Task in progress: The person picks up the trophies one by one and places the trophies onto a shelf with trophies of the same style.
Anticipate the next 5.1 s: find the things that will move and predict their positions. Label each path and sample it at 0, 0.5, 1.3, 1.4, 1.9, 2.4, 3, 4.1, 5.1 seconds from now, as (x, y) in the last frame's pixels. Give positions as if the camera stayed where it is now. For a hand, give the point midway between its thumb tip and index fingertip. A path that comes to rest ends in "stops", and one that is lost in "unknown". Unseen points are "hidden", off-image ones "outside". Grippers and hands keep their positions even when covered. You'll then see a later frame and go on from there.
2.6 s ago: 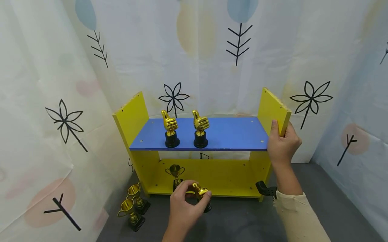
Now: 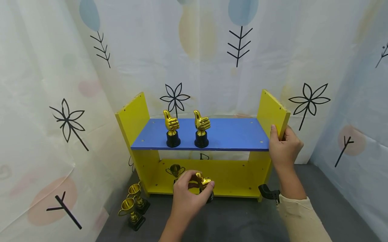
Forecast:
gold thumbs-up trophy with black base: (206, 186) (208, 185) (209, 181) (209, 181) (210, 178) (211, 177) (211, 175) (212, 169) (214, 164)
left hand: (209, 181) (211, 180) (213, 177) (213, 177) (214, 175) (215, 173) (216, 172) (216, 165) (218, 161)

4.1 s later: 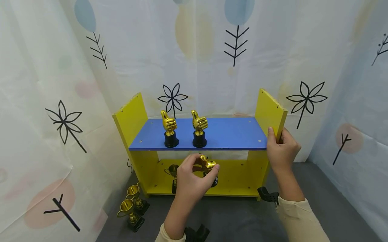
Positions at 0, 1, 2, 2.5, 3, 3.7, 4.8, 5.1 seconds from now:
gold thumbs-up trophy with black base: (210, 169) (212, 164) (215, 158) (218, 153) (221, 148) (222, 142) (224, 136) (225, 134)
left hand: (214, 165) (216, 161) (220, 155) (224, 150) (227, 145) (229, 139) (230, 131) (229, 128)

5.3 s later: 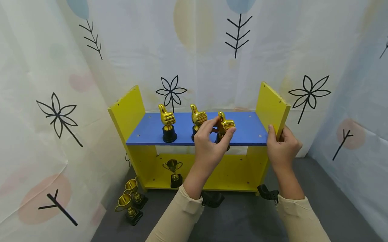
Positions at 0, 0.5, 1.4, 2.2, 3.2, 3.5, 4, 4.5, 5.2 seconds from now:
left hand: (228, 123) (230, 122) (229, 120) (228, 121) (227, 127) (226, 130) (225, 134) (223, 138) (218, 146)

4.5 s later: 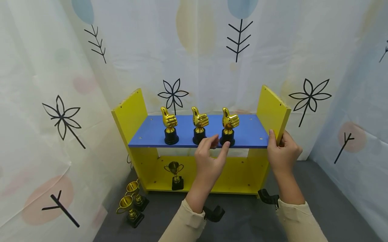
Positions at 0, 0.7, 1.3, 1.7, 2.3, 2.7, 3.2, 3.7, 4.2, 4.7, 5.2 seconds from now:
left hand: (224, 140) (219, 148) (209, 156) (193, 160) (171, 165) (164, 168) (158, 172) (151, 175) (147, 180) (142, 186) (137, 187)

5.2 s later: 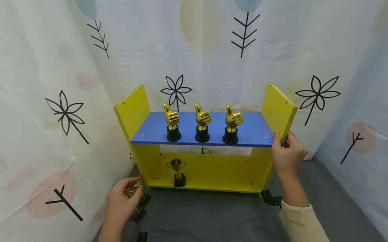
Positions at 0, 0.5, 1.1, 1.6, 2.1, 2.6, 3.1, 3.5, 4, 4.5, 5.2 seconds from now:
gold cup trophy with black base: (136, 210) (136, 210) (136, 210) (130, 206) (131, 207) (132, 207) (135, 204) (142, 199) (152, 199) (161, 199) (174, 200)
left hand: (139, 183) (135, 190) (131, 192) (130, 194) (130, 195) (131, 195) (132, 194) (138, 191) (150, 190) (161, 191) (174, 194)

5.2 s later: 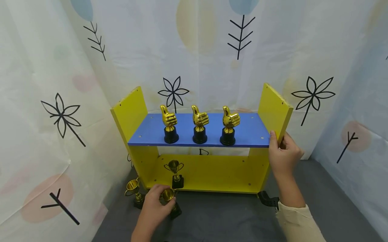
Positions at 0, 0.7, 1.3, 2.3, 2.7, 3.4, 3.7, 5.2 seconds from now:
gold cup trophy with black base: (171, 202) (179, 201) (183, 196) (188, 190) (190, 188) (191, 185) (192, 185) (194, 180)
left hand: (172, 195) (180, 195) (185, 190) (191, 184) (192, 181) (194, 179) (194, 179) (197, 174)

